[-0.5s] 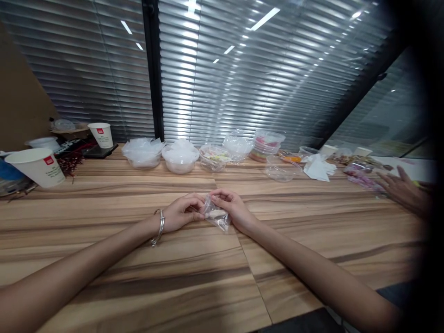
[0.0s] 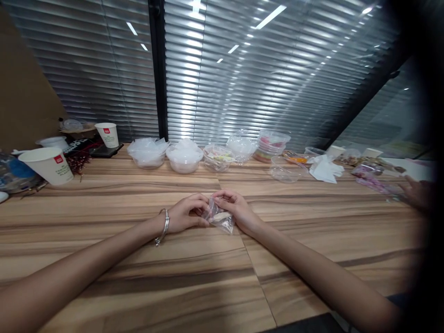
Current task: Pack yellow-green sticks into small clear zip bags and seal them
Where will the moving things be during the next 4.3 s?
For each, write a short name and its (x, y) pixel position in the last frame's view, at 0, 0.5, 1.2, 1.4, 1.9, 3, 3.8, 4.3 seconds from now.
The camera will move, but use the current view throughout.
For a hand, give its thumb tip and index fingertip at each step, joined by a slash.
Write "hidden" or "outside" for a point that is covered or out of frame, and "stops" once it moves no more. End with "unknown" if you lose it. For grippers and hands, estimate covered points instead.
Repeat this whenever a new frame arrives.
small clear zip bag: (220, 217) (210, 192) (213, 193) (213, 192) (212, 195) (210, 196) (212, 198) (206, 198)
pale yellow stick: (221, 217) (211, 193) (212, 196) (212, 194) (210, 197) (211, 195) (213, 197) (204, 192)
left hand: (211, 224)/(213, 219) (203, 203)/(198, 201) (204, 202)/(206, 202) (202, 198)/(205, 197) (201, 200)/(204, 201) (196, 192)/(202, 194) (202, 201)/(208, 194) (195, 188)/(197, 187)
right hand: (217, 201)/(214, 195) (219, 196)/(216, 187) (222, 192)/(215, 193) (222, 192)/(216, 194) (219, 196)/(215, 195) (220, 197)/(218, 193) (219, 198)/(221, 199) (216, 199)/(217, 197)

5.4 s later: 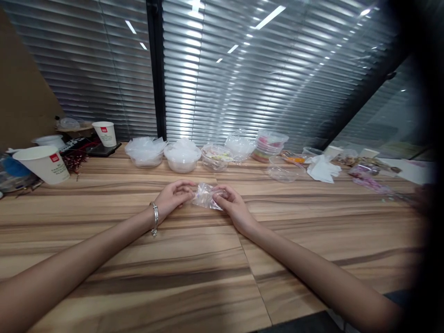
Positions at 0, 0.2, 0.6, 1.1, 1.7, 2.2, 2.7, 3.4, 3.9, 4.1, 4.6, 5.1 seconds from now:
pale yellow stick: (203, 192) (199, 193) (195, 187) (198, 190) (200, 189) (206, 194) (208, 195) (208, 197) (207, 202) (206, 202) (209, 195) (209, 197)
left hand: (196, 193)/(196, 187) (196, 192)/(190, 187) (190, 187)/(193, 183) (194, 191)/(190, 186) (194, 188)/(199, 186) (197, 193)/(195, 194) (202, 203)/(200, 193) (201, 205)/(207, 196) (203, 216)/(215, 201) (202, 214)/(213, 200) (197, 196)/(203, 195) (197, 202)/(205, 195)
right hand: (217, 195)/(215, 190) (215, 197)/(214, 191) (215, 197)/(214, 191) (213, 199)/(213, 192) (214, 198)/(215, 191) (214, 198)/(214, 192) (216, 196)/(216, 193) (216, 198)/(214, 194) (214, 202)/(211, 197) (213, 202)/(211, 196) (216, 198)/(218, 197) (217, 197)/(219, 199)

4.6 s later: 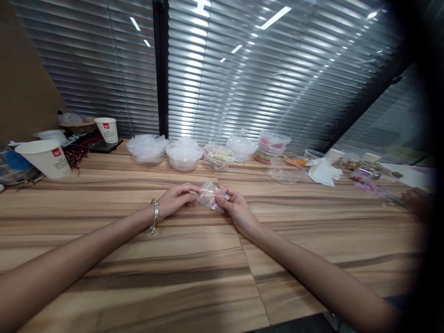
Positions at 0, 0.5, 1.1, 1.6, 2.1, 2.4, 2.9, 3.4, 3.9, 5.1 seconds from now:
left hand: (198, 195)/(203, 194) (198, 201)/(206, 195) (196, 190)/(200, 189) (197, 190)/(201, 188) (196, 188)/(196, 193) (198, 192)/(202, 190) (197, 192)/(201, 190) (194, 187)/(197, 188) (190, 182)/(188, 186) (194, 191)/(192, 186)

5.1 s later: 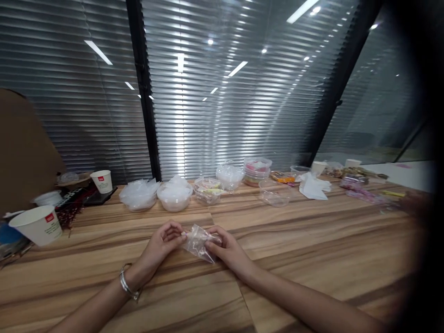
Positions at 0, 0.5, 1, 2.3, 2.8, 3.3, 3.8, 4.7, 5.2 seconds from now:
left hand: (185, 237)/(184, 231) (192, 251)/(192, 234) (188, 243)/(191, 231) (189, 245)/(191, 239) (189, 244)/(192, 241) (188, 239)/(187, 230) (188, 242)/(186, 233) (189, 244)/(185, 238) (186, 237)/(188, 238)
right hand: (207, 243)/(207, 236) (209, 239)/(212, 239) (204, 247)/(208, 242) (202, 252)/(200, 243) (203, 250)/(200, 246) (205, 244)/(201, 238) (206, 242)/(202, 237) (205, 245)/(204, 237) (205, 247)/(203, 240)

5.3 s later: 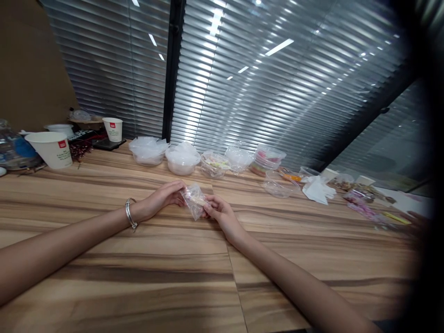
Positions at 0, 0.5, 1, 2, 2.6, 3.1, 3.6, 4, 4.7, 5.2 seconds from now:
pale yellow stick: (197, 200) (198, 200) (198, 199) (183, 187) (176, 187) (176, 192) (180, 190) (185, 189) stops
left hand: (186, 186)/(189, 193) (187, 196)/(194, 193) (189, 198)/(196, 195) (179, 178)/(183, 184) (176, 175)/(183, 175) (182, 184)/(185, 187) (185, 189)/(183, 186) (184, 188)/(183, 187) (182, 190)/(185, 188) (183, 187)/(183, 184)
right hand: (205, 205)/(203, 202) (207, 204)/(206, 203) (208, 202)/(207, 202) (207, 202)/(206, 200) (205, 205)/(203, 201) (208, 202)/(207, 197) stops

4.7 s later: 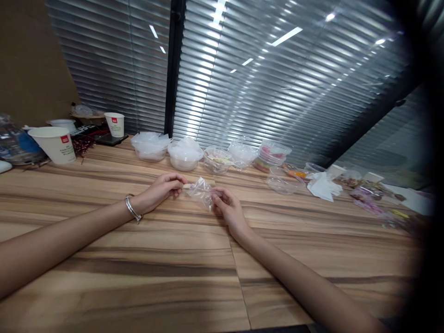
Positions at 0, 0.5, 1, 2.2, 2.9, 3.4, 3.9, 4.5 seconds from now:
pale yellow stick: (189, 187) (190, 185) (193, 184) (199, 186) (200, 188) (198, 192) (198, 197) (200, 200)
left hand: (185, 185)/(188, 184) (186, 183)/(185, 180) (186, 182)/(186, 177) (191, 190)/(191, 182) (191, 187)/(195, 183) (193, 196)/(195, 188) (193, 197)/(196, 193) (193, 197)/(196, 193)
right hand: (215, 195)/(212, 191) (212, 196)/(211, 191) (211, 197)/(211, 191) (212, 196)/(213, 190) (210, 198)/(208, 194) (209, 198)/(205, 198) stops

